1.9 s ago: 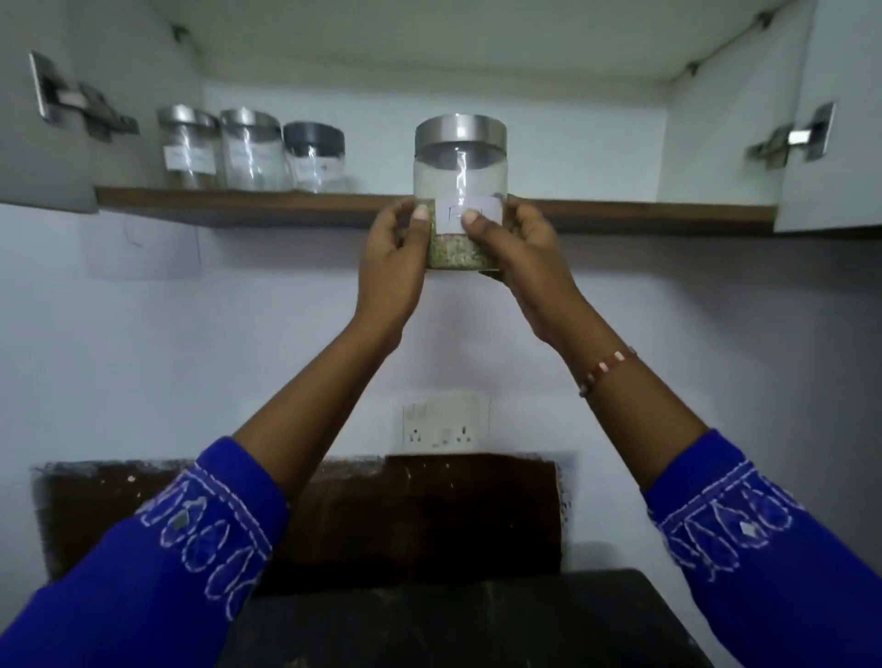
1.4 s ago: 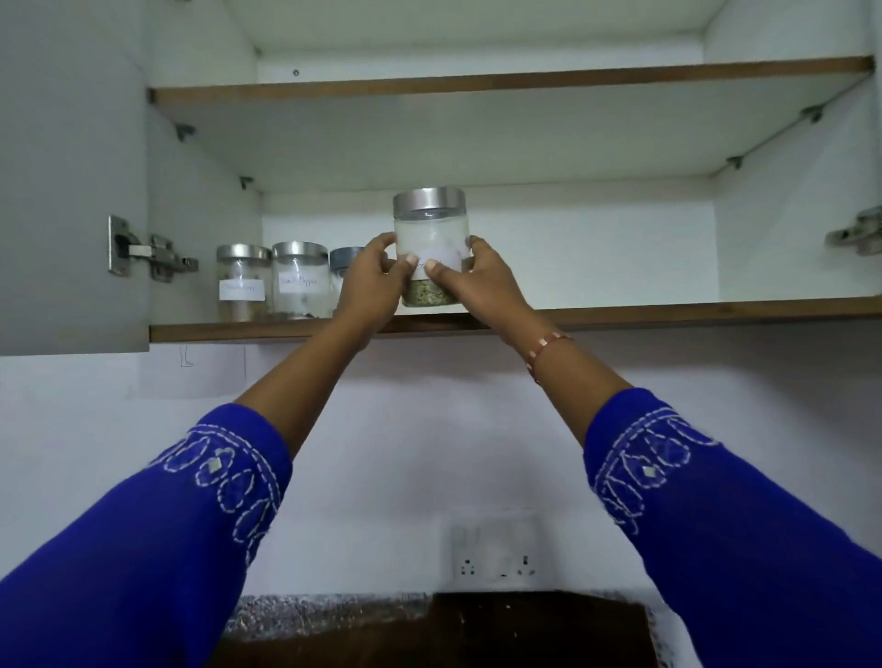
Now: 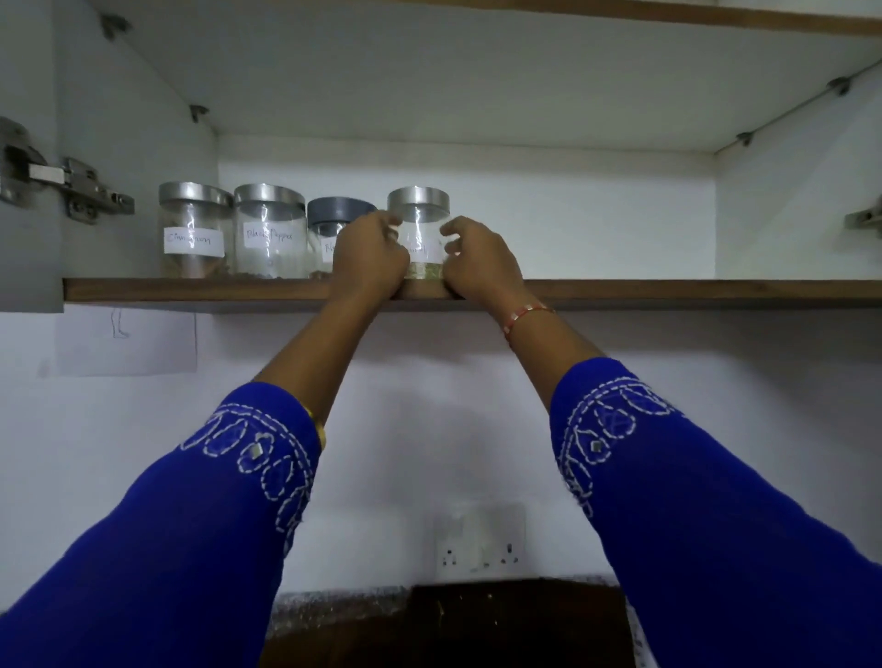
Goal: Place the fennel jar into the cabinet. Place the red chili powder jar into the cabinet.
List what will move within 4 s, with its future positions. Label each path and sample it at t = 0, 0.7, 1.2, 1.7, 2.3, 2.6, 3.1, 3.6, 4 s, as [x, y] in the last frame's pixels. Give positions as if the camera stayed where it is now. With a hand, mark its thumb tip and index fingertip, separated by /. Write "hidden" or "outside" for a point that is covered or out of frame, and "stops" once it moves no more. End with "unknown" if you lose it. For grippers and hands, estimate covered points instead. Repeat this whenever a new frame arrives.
red chili powder jar with silver lid: hidden hidden hidden outside outside outside outside outside [603, 222]
left hand: [383, 241]/[396, 219] [584, 610]/[584, 553] outside outside outside outside outside [552, 592]/[556, 588] [517, 225]/[528, 237]
right hand: [450, 257]/[447, 228] [676, 621]/[677, 548] outside outside outside outside outside [604, 610]/[606, 527] [569, 238]/[567, 225]

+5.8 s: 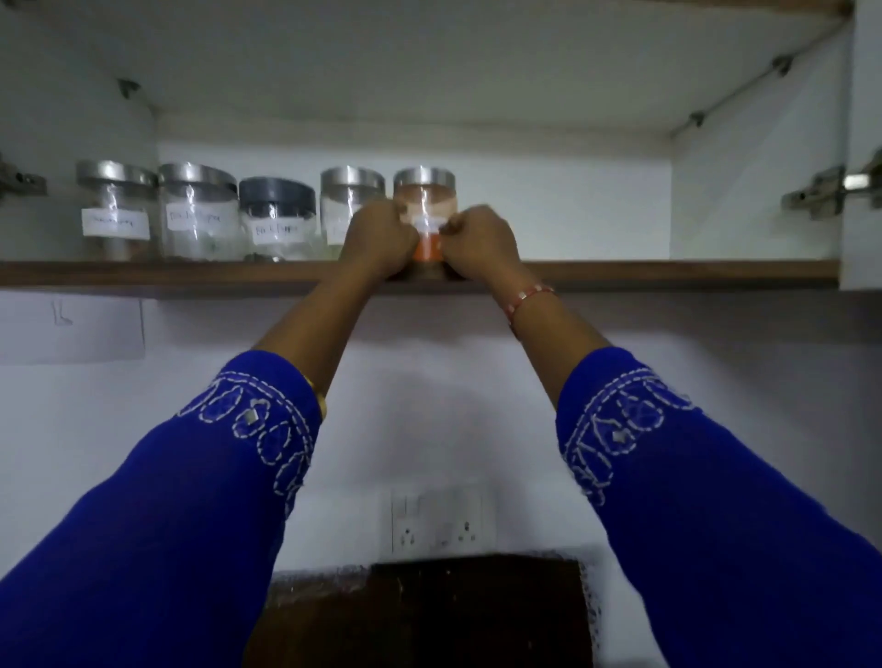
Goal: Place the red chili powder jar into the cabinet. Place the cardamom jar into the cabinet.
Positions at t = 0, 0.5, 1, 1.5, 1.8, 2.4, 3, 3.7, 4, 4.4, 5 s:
cardamom jar with silver lid: outside outside outside outside outside outside outside outside [528, 485] [534, 193] [522, 202]
left hand: [400, 230]/[413, 241] [494, 458]/[512, 422] outside outside outside outside outside outside [490, 481]/[459, 424] [508, 198]/[474, 160] [475, 235]/[483, 187]
right hand: [442, 235]/[441, 240] [556, 479]/[551, 440] outside outside outside outside outside outside [516, 474]/[541, 430] [524, 192]/[550, 176] [520, 198]/[545, 184]

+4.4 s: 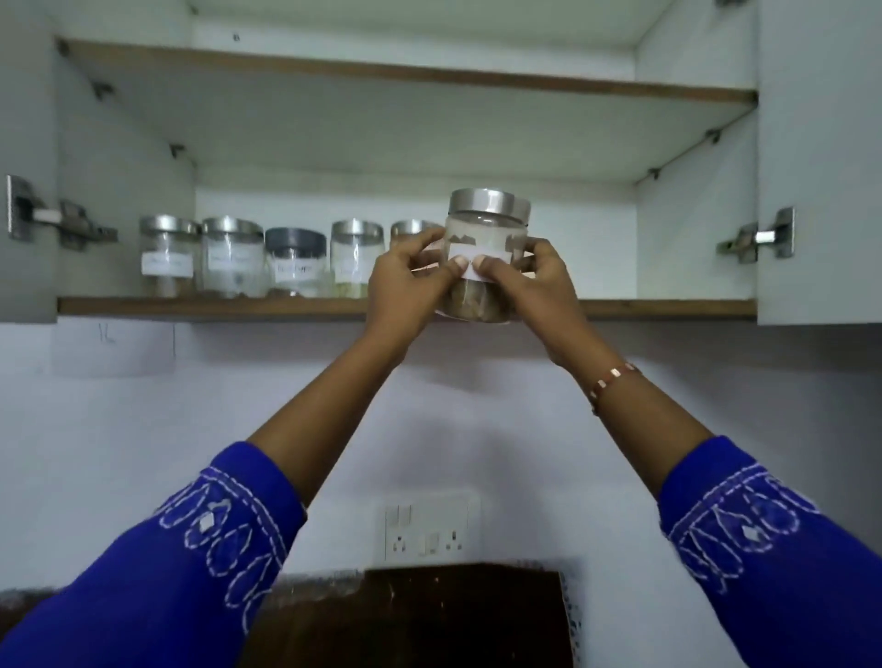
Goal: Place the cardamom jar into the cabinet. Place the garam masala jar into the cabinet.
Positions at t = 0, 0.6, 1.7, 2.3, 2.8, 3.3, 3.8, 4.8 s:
left hand: [465, 259]/[444, 228] [453, 277]/[461, 238] [443, 362]/[455, 337] outside/[380, 658] outside outside outside outside
right hand: [478, 254]/[503, 239] [488, 249]/[512, 236] [513, 375]/[519, 341] outside outside outside outside outside

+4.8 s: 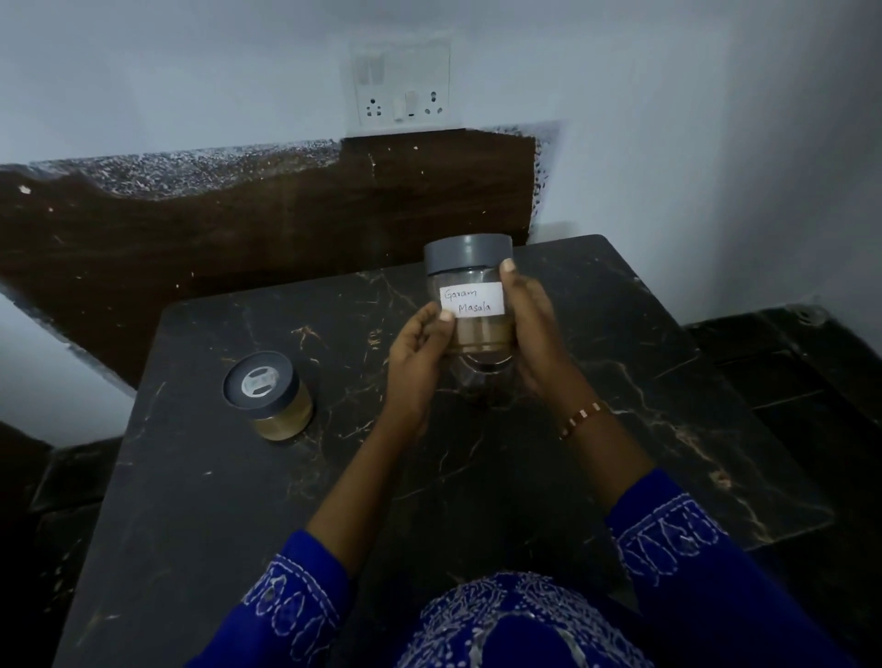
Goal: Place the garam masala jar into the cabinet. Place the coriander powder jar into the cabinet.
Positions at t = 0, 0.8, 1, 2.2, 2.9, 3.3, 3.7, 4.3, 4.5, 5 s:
garam masala jar with gray lid: [471, 295] outside outside outside outside outside stops
coriander powder jar with gray lid: [269, 395] hidden hidden hidden hidden hidden hidden [259, 401] [259, 400] [303, 392]
left hand: [451, 315]/[448, 305] outside outside outside outside outside [357, 107]/[338, 33] [237, 398]/[229, 366] [222, 406]/[218, 384] [258, 414]/[269, 397]
right hand: [499, 270]/[490, 275] outside outside outside outside outside [408, 152]/[404, 108] [284, 403]/[291, 347] [275, 422]/[295, 354] [279, 416]/[327, 353]

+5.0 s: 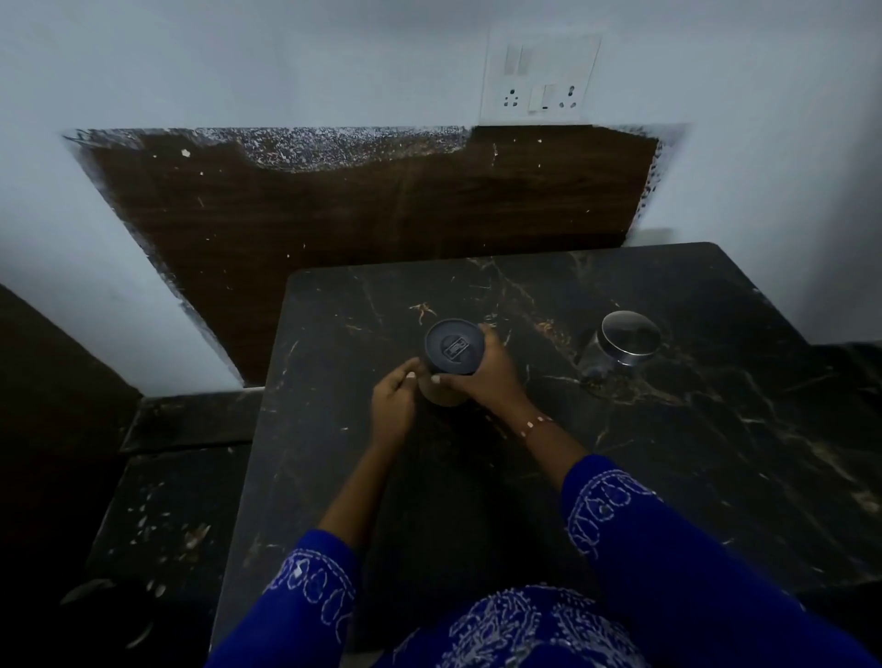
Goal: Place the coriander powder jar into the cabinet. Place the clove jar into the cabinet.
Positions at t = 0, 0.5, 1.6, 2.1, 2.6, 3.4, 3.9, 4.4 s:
coriander powder jar with gray lid: [451, 361] [542, 323] [802, 100] outside outside outside outside outside
left hand: [411, 376]/[415, 363] [501, 322]/[527, 323] [767, 116]/[742, 93] outside unknown
right hand: [432, 381]/[471, 327] [570, 286]/[546, 290] [827, 85]/[798, 87] outside unknown

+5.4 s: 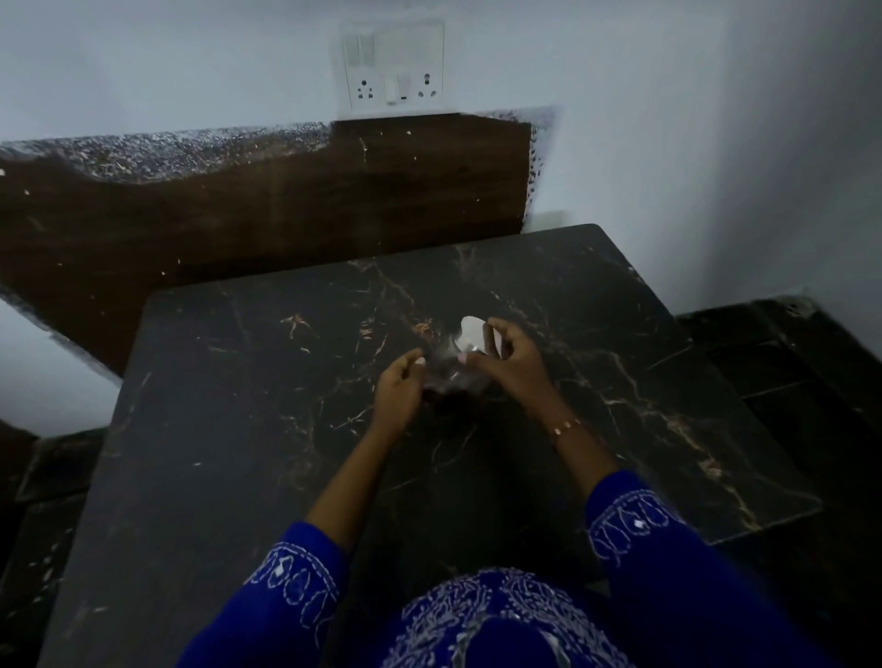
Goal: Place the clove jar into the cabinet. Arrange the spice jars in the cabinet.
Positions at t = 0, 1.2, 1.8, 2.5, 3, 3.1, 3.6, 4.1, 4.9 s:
clove jar with silver lid: [462, 358] [505, 246] [649, 97] outside outside outside outside outside outside
left hand: [418, 357]/[426, 350] [506, 291]/[473, 248] [651, 145]/[624, 86] unknown
right hand: [461, 356]/[488, 319] [534, 250]/[514, 240] [673, 107]/[659, 80] unknown

